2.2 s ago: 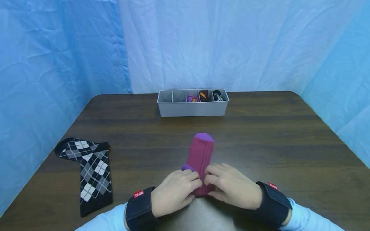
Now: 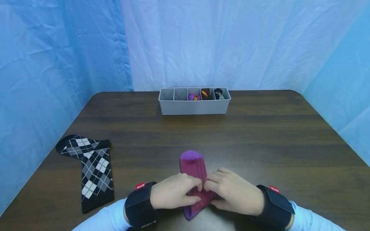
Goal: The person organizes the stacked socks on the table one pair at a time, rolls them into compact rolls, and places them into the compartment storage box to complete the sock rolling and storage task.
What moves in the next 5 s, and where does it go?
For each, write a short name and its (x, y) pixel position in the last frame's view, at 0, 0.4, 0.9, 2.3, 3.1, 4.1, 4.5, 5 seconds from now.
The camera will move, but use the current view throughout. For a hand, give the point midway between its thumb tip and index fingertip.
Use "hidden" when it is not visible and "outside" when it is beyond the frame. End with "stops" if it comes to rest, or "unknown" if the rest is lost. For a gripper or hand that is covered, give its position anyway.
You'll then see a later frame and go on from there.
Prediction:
magenta socks with purple toes: (197, 176) (199, 170) (197, 175) (199, 174) (198, 179) (199, 183) (199, 188) (201, 186)
left hand: (197, 195) (197, 197) (193, 191) (194, 186) (191, 176) (191, 181) (192, 186) (196, 180)
right hand: (207, 197) (205, 188) (205, 186) (208, 186) (203, 188) (204, 185) (203, 188) (204, 183)

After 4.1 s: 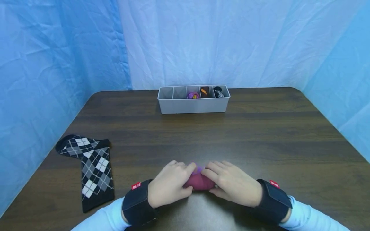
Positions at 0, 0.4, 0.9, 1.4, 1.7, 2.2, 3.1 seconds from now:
magenta socks with purple toes: (199, 181) (198, 187) (201, 185) (201, 182) (198, 177) (187, 173) hidden
left hand: (191, 180) (192, 184) (195, 179) (193, 181) (192, 176) (189, 167) unknown
right hand: (203, 183) (203, 187) (204, 181) (203, 175) (197, 179) (194, 167) unknown

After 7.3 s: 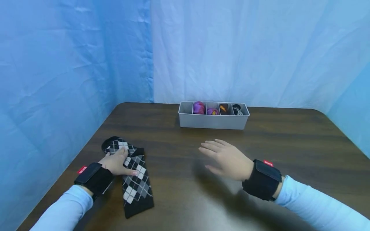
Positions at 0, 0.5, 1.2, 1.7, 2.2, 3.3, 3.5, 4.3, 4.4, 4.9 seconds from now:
black and grey argyle socks: (134, 171) (193, 172) (223, 167) (223, 167) (224, 168) (224, 167) (224, 167) (224, 164) stops
left hand: (132, 161) (192, 161) (222, 157) (223, 157) (223, 157) (213, 204) (214, 203) (215, 202) (215, 198) (216, 192)
right hand: (200, 158) (208, 198) (218, 211) (220, 211) (221, 209) (232, 214) (232, 215) (232, 200) stops

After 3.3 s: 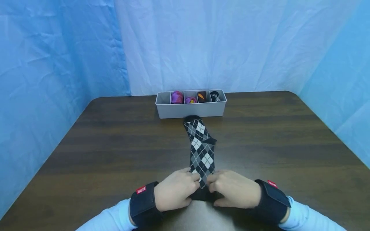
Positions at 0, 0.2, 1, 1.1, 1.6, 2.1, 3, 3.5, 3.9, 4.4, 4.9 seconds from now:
left hand: (193, 193) (193, 192) (194, 191) (194, 187) (196, 181) (196, 180) (194, 176) stops
right hand: (211, 200) (210, 201) (210, 187) (211, 187) (209, 187) (209, 186) (209, 181) (212, 180) (212, 180) stops

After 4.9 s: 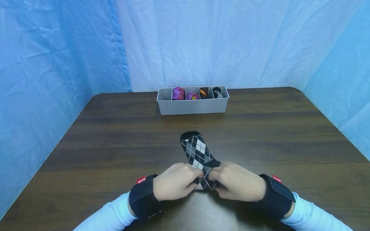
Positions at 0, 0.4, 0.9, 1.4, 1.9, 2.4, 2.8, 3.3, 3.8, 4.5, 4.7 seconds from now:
black and grey argyle socks: (202, 162) (200, 163) (201, 163) (199, 162) (201, 165) (202, 169) (202, 171) (201, 171) (204, 171) (204, 178) (207, 179)
right hand: (212, 186) (210, 181) (209, 177) (209, 182) (211, 185) (207, 185) (205, 185) (207, 187) (206, 182) (210, 189) (210, 190)

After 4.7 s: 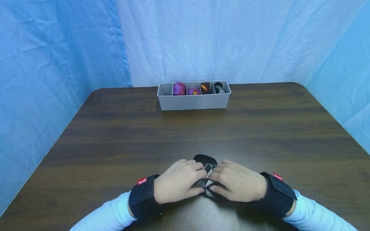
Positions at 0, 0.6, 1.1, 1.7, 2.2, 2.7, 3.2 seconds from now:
left hand: (202, 183) (199, 177) (199, 183) (197, 176) (198, 169) (202, 173) (203, 175)
right hand: (210, 187) (206, 186) (210, 183) (207, 178) (209, 179) (210, 174) (210, 154)

